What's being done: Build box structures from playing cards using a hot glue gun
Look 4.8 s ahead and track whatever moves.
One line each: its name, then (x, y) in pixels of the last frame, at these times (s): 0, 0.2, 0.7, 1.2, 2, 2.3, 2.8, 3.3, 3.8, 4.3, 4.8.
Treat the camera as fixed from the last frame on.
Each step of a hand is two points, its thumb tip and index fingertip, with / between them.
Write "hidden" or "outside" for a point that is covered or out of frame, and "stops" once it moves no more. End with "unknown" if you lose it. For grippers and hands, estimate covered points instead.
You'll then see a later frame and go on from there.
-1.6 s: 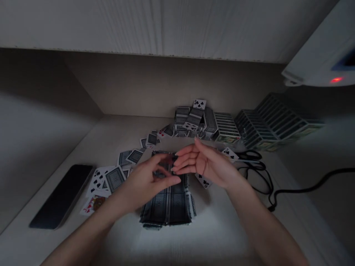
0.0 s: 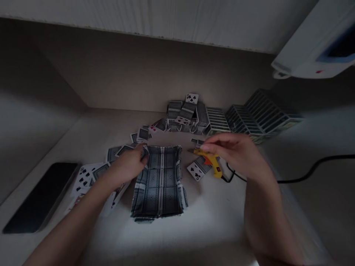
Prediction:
open box made of playing cards: (159, 183) (152, 182) (129, 164) (125, 160) (129, 161) (131, 161) (130, 163) (126, 167) (138, 180) (141, 181) (148, 184)
left hand: (147, 155)/(145, 147) (140, 152)/(144, 145) (118, 139)/(119, 134) (112, 134)/(114, 130) (114, 137)/(117, 133) (114, 138)/(118, 133) (112, 138)/(116, 134) (113, 138)/(118, 132) (126, 147)/(132, 141) (128, 148)/(134, 143) (136, 152)/(141, 147)
right hand: (201, 146)/(201, 149) (207, 178)/(209, 183) (208, 185)/(208, 188) (171, 190)/(165, 187) (167, 204)/(161, 212) (163, 218)/(165, 186) (145, 221)/(151, 214) (171, 175)/(173, 179) (160, 165)/(160, 167) (202, 176)/(205, 180) (218, 177)/(216, 175)

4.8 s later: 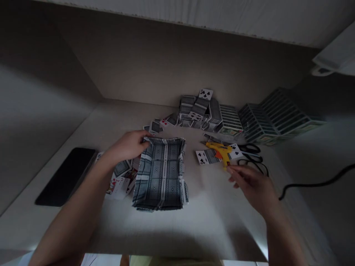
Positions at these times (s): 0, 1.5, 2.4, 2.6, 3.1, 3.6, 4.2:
left hand: (150, 143)/(154, 138) (154, 142)/(154, 145) stops
right hand: (229, 173)/(226, 171) (199, 166)/(193, 167) (183, 150)/(173, 155) (195, 146)/(184, 142) (194, 154)/(190, 157) (190, 145)/(180, 148) (194, 144)/(188, 144)

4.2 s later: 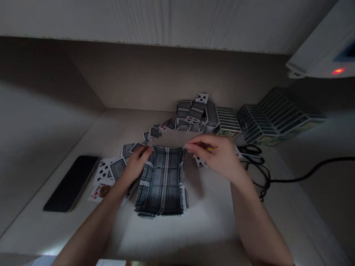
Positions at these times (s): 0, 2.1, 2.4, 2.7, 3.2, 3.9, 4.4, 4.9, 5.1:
open box made of playing cards: (162, 182) (162, 182) (162, 181) (161, 184) (161, 183) (168, 174) (167, 173) (173, 160) (182, 153)
left hand: (151, 148)/(153, 150) (152, 159)/(156, 157) (150, 156)/(155, 156) (153, 159)/(156, 151) (150, 162)/(157, 148) (147, 157)/(150, 147) (145, 151)/(148, 148) (131, 144)/(151, 145) (131, 157)/(148, 141)

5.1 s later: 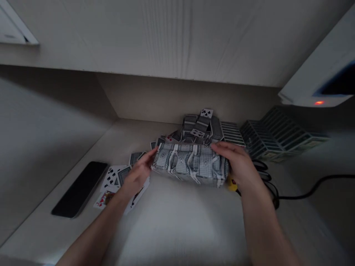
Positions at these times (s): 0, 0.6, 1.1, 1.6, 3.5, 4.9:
open box made of playing cards: (190, 163) (186, 168) (187, 165) (182, 162) stops
yellow hot glue gun: (233, 183) (233, 183) (233, 183) hidden (260, 166) (254, 160)
left hand: (142, 164)/(158, 149) (160, 171)/(157, 150) (167, 183)/(161, 153) (165, 180)/(167, 158) (161, 162)/(156, 148) (160, 162)/(156, 148)
right hand: (210, 146)/(212, 151) (208, 139)/(204, 146) (208, 138)/(200, 147) (199, 155)/(198, 154) (260, 173)/(262, 178) (249, 167)/(252, 165)

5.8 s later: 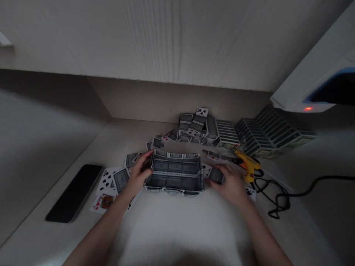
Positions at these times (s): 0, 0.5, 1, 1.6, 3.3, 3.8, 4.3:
open box made of playing cards: (175, 173) (179, 171) (180, 172) (184, 178) (185, 171) (193, 173) (191, 175)
strip of joined playing cards: (223, 178) (229, 177) (210, 164) (183, 147) (205, 145) (184, 154) (178, 157)
left hand: (152, 170)/(154, 151) (157, 171)/(155, 152) (160, 169)/(156, 154) (181, 143)/(179, 134) (168, 159)/(163, 162) (173, 155)/(171, 159) (169, 156)/(171, 153)
right hand: (210, 178)/(213, 167) (229, 165)/(219, 162) (219, 138)/(209, 145) (188, 153)/(187, 152) (208, 137)/(211, 135) (185, 155)/(190, 154) (180, 165)/(181, 160)

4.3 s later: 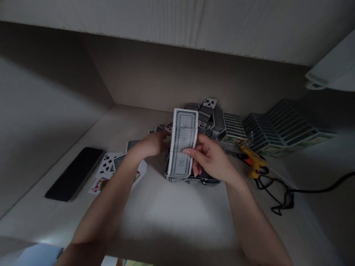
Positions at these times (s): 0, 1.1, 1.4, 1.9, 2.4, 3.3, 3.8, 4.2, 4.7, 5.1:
open box made of playing cards: (193, 166) (194, 163) (194, 160) stops
strip of joined playing cards: (183, 144) (192, 154) (197, 154) (207, 170) (200, 166) (196, 154) (189, 159) (187, 155) (182, 147) (178, 152)
left hand: (172, 145)/(174, 142) (168, 180)/(165, 182) (168, 178)/(162, 187) (168, 177)/(167, 184) (169, 178)/(169, 179) (172, 177)/(166, 180) (171, 181)/(167, 179) (173, 179)/(168, 181) (173, 174)/(167, 179) (173, 170)/(173, 157)
right hand: (184, 152)/(185, 148) (185, 174)/(181, 166) (185, 177)/(179, 168) (181, 178)/(178, 175) (180, 177)/(174, 174) (182, 176)/(178, 172) (180, 177)/(180, 174) (180, 175)/(179, 173) (179, 174)/(176, 171) (184, 164)/(190, 141)

